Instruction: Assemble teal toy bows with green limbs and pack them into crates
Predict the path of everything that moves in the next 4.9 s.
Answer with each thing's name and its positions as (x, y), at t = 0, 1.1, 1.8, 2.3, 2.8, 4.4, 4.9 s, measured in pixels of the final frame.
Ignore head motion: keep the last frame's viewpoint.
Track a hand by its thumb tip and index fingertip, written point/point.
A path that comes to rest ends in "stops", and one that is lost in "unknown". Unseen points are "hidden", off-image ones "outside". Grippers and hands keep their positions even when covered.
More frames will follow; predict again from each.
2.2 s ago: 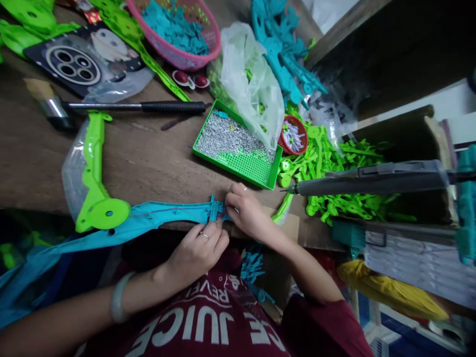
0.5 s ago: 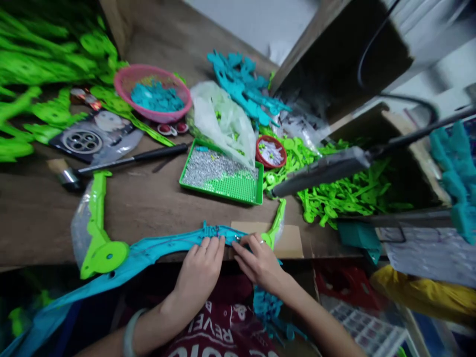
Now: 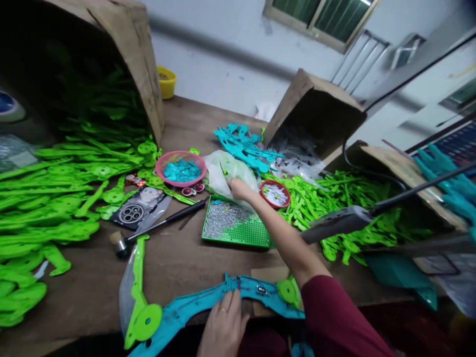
teal toy bow with green limbs: (231, 286) (239, 296) stops
teal bow cover shell: hidden hidden (244, 145) (226, 118) (190, 113) (131, 301) hidden
small green plastic peg: (229, 182) (289, 262) (288, 241) (287, 220) (245, 216) hidden hidden
left hand: (243, 313)/(243, 298) (251, 240)/(250, 237) (244, 156)/(243, 150) (235, 124)/(230, 126) (196, 109)/(196, 119) (134, 301)/(144, 266) unknown
right hand: (230, 186)/(231, 190) (289, 270)/(286, 263) (279, 238)/(281, 230) (289, 230)/(287, 229) (249, 224)/(247, 224) unknown

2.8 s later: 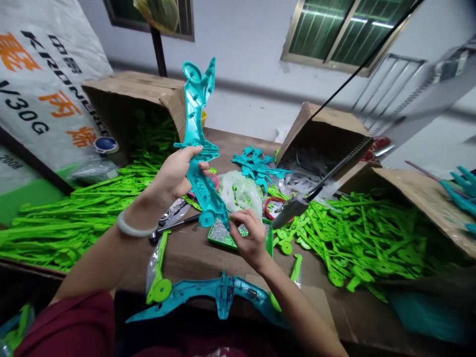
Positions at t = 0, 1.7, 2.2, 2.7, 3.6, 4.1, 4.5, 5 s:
teal bow cover shell: (198, 151) (156, 252) hidden hidden (213, 330) (207, 339) (225, 264) (228, 294)
small green plastic peg: hidden hidden (238, 190) (242, 198) (231, 254) (220, 247) hidden hidden
left hand: (202, 148)/(200, 154) (157, 250)/(165, 235) unknown

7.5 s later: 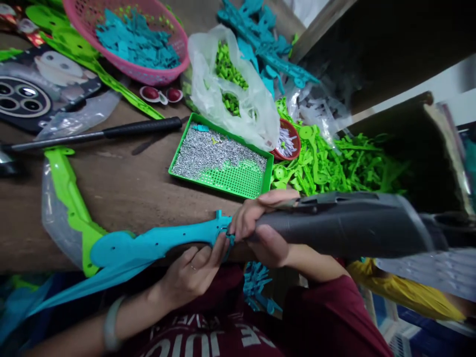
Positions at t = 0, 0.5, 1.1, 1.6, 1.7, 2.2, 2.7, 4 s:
teal toy bow with green limbs: (220, 233) (213, 234) (220, 234) (221, 235) (221, 234) (225, 233) (209, 238) (233, 249)
teal bow cover shell: (220, 230) (213, 231) (220, 231) (221, 233) (221, 232) (224, 231) (203, 242) (231, 250)
grey electric screwdriver: (301, 198) (283, 271) (313, 144) (351, 285) (353, 300) (339, 282) (348, 187) (348, 187)
left hand: (215, 258)/(227, 243) (209, 263)/(223, 255) (216, 259)/(230, 246) (215, 256)/(228, 242) (216, 256)/(229, 242) (219, 262)/(231, 246) (94, 303)/(122, 280) (120, 289)/(143, 268)

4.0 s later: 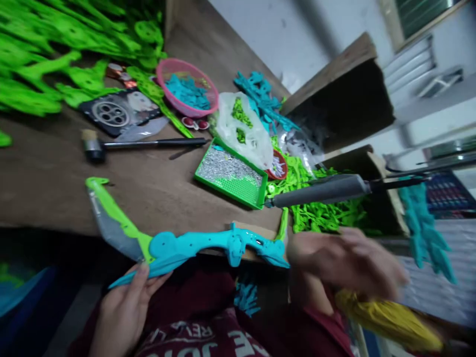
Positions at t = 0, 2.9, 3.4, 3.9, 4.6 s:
teal toy bow with green limbs: (234, 244) (242, 239) (242, 239) (242, 239) (246, 242)
teal bow cover shell: (234, 242) (242, 239) (242, 239) (242, 239) (246, 242)
grey electric screwdriver: (321, 190) (318, 163) (300, 166) (300, 164) (291, 154)
small teal plastic clip: (217, 148) (217, 148) (221, 149) (225, 151) (259, 236)

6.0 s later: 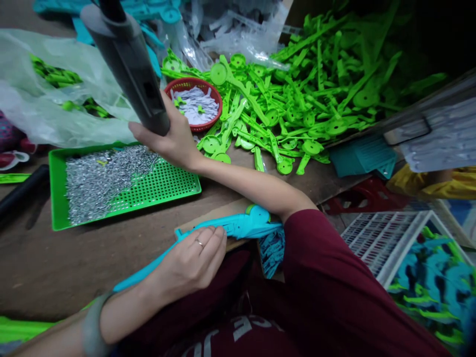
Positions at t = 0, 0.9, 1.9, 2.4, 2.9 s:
teal toy bow with green limbs: (184, 250) (191, 244) (195, 246) (189, 247) (191, 247)
teal bow cover shell: (184, 248) (191, 242) (195, 244) (188, 245) (190, 245)
grey electric screwdriver: (130, 71) (156, 81) (167, 74) (202, 147) (243, 236)
left hand: (216, 248)/(226, 235) (221, 239)/(227, 225) (219, 237)/(220, 230) (217, 235)/(214, 237) (214, 235)/(214, 240)
right hand: (112, 115)/(143, 111) (122, 118)/(135, 106) (126, 126)/(146, 114) unknown

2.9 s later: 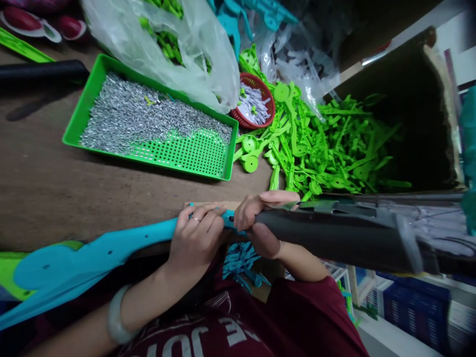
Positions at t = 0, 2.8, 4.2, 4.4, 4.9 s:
teal toy bow with green limbs: (192, 226) (186, 228) (122, 266) (124, 267) (99, 292)
teal bow cover shell: (192, 224) (186, 226) (122, 266) (124, 267) (99, 292)
grey electric screwdriver: (331, 234) (313, 258) (257, 88) stops
left hand: (227, 224)/(224, 228) (221, 220)/(218, 213) (223, 275)/(215, 267) (223, 283)/(215, 276) (217, 316)/(204, 294)
right hand: (253, 228)/(271, 200) (233, 238)/(244, 217) (229, 280)/(226, 291) (237, 274)/(233, 280) (238, 290)/(234, 267)

